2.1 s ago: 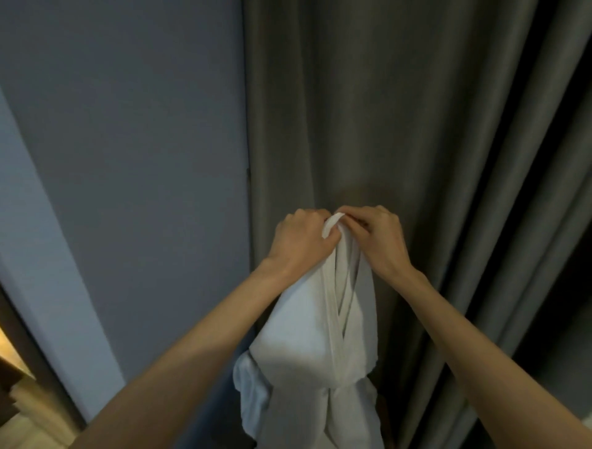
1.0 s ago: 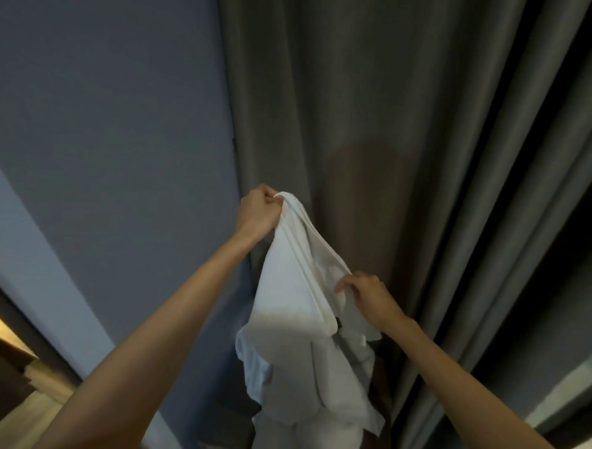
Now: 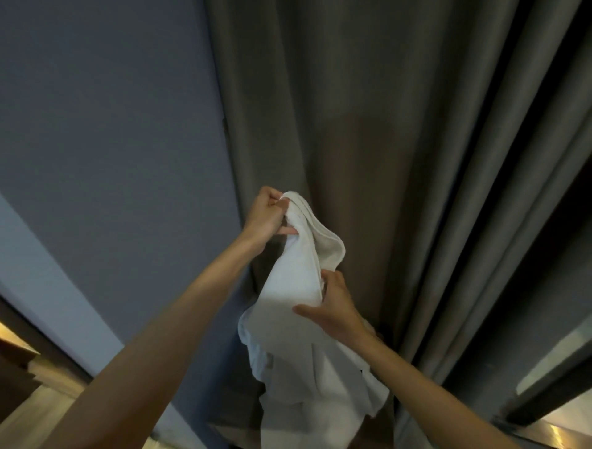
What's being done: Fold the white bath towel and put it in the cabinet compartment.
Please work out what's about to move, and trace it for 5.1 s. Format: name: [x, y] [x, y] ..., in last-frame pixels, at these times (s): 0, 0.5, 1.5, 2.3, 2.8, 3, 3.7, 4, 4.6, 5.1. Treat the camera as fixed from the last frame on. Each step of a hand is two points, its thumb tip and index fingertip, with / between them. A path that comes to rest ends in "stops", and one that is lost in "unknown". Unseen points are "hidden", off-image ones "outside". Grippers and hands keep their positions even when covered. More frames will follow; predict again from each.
white bath towel: [296, 292] [320, 281] [311, 269] [326, 329] [358, 428] [341, 358] [311, 230] [300, 352] outside outside
left hand: [283, 199]/[283, 200] [259, 191]/[258, 189] [256, 118]/[290, 90] [187, 157]/[205, 168] [161, 186]/[154, 200] [186, 173]/[197, 183] [224, 158]/[242, 163] [213, 292]/[229, 301] [190, 432]/outside outside
right hand: [288, 303]/[312, 272] [366, 242]/[358, 237] [423, 184]/[409, 171] [453, 167]/[429, 163] [482, 202]/[467, 224] [424, 185]/[416, 191] [415, 186]/[403, 175] [388, 329]/[376, 322] outside outside

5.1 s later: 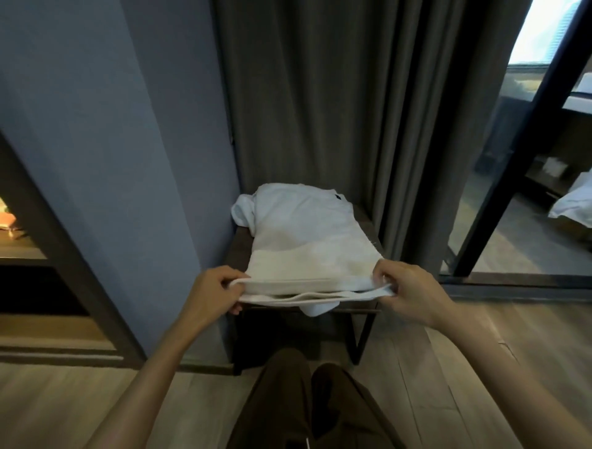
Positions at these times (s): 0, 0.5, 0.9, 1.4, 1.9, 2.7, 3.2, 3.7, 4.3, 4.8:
white bath towel: [307, 245] [308, 245] [307, 238] [307, 241] [307, 237] [309, 236] [306, 227] [308, 215] [306, 217] [306, 221]
left hand: [236, 284]/[248, 282] [254, 289]/[258, 293] [261, 239]/[257, 246] [266, 247]/[263, 256] [322, 287]/[313, 253] [279, 290]/[289, 262] [261, 258]/[260, 247] [262, 205]/[251, 205] [260, 209]/[259, 213] [262, 213]/[254, 226]
right hand: [378, 299]/[377, 287] [373, 290]/[365, 287] [349, 237]/[349, 234] [352, 241]/[351, 233] [334, 267]/[326, 244] [346, 288]/[335, 255] [356, 258]/[362, 243] [355, 208]/[367, 202] [341, 206]/[358, 206] [342, 212]/[362, 205]

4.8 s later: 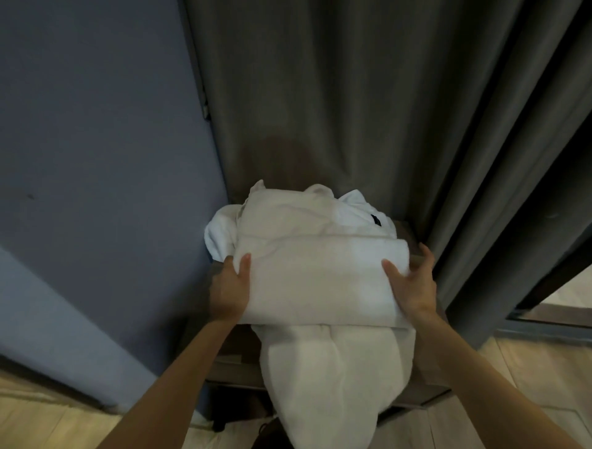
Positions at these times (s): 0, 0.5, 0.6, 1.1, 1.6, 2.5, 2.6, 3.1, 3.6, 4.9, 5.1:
white bath towel: [321, 268] [319, 270] [319, 271] [319, 258] [331, 119] [352, 188] [361, 140] [330, 391] [338, 325] [350, 295] [357, 333]
left hand: [247, 254]/[236, 267] [280, 313]/[282, 273] [278, 323]/[284, 274] [270, 290]/[279, 253] [246, 122]/[258, 58] [214, 101]/[223, 25] [210, 100]/[218, 12] [221, 446]/[250, 387] [249, 305]/[236, 266] [248, 251]/[223, 251] [217, 283]/[197, 280]
right hand: [385, 258]/[420, 243] [347, 335]/[349, 281] [349, 332]/[346, 276] [365, 298]/[360, 256] [410, 106]/[407, 67] [507, 106]/[494, 31] [525, 101]/[518, 17] outside/[398, 417] [420, 317]/[446, 280] [449, 264]/[473, 257] [487, 299]/[515, 275]

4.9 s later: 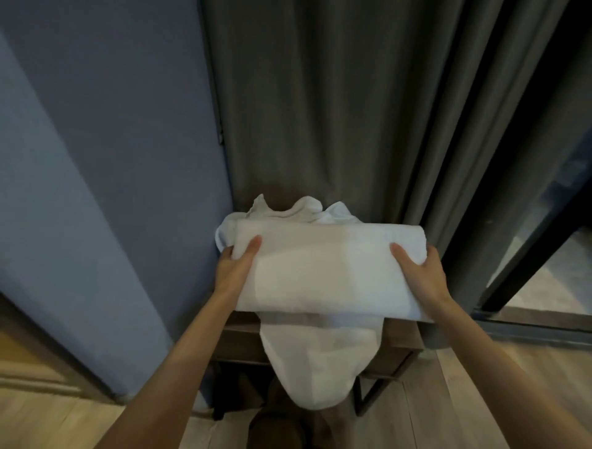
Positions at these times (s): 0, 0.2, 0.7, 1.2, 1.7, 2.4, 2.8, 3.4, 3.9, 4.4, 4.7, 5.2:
white bath towel: [328, 269] [330, 288] [269, 370] [172, 339] outside outside outside outside outside outside outside outside
left hand: [256, 237]/[236, 241] [239, 248]/[223, 252] [122, 330]/[111, 321] [37, 329]/[33, 337] outside unknown
right hand: [394, 244]/[415, 243] [408, 258]/[432, 248] [380, 316]/[406, 283] [255, 284]/[277, 270] [154, 227]/[189, 218] outside outside outside outside outside outside outside

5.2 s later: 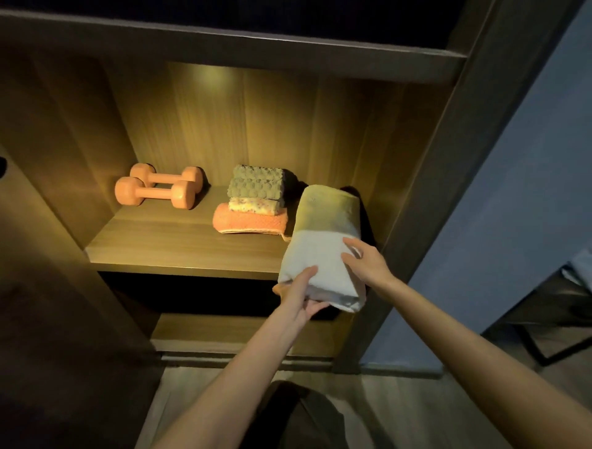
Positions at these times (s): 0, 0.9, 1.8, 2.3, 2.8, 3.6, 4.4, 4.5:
white bath towel: [324, 245] [333, 216] [336, 219] [331, 216] [329, 213] [338, 224] stops
left hand: [322, 272]/[298, 277] [334, 264]/[336, 222] [324, 264]/[326, 235] [325, 215]/[325, 195] [322, 238]/[322, 215] [472, 164]/[468, 145] outside outside
right hand: [343, 253]/[345, 237] [346, 262]/[341, 226] [355, 272]/[350, 242] [341, 217]/[347, 195] [345, 238]/[347, 221] [527, 186]/[506, 161] outside outside

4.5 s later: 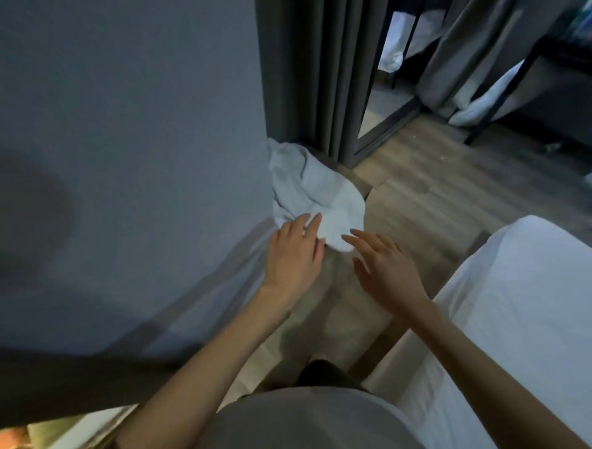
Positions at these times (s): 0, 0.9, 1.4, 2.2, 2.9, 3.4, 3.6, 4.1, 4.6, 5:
white bath towel: [313, 194] [313, 194] [313, 194] [293, 187] [333, 125] [320, 106] [322, 81] [318, 93] [310, 111] [323, 85]
left hand: [321, 238]/[315, 213] [313, 146]/[301, 140] [291, 183]/[276, 187] [300, 232]/[299, 237] [297, 149]/[293, 145] [284, 63]/[273, 60] [326, 97]/[302, 89] [332, 108]/[316, 111] [270, 144]/[266, 152] [302, 8]/[303, 9]
right hand: [356, 262]/[347, 238] [346, 148]/[335, 140] [329, 161]/[314, 161] [323, 203]/[304, 201] [329, 167]/[304, 158] [309, 33]/[300, 34] outside outside outside [322, 44]/[304, 8]

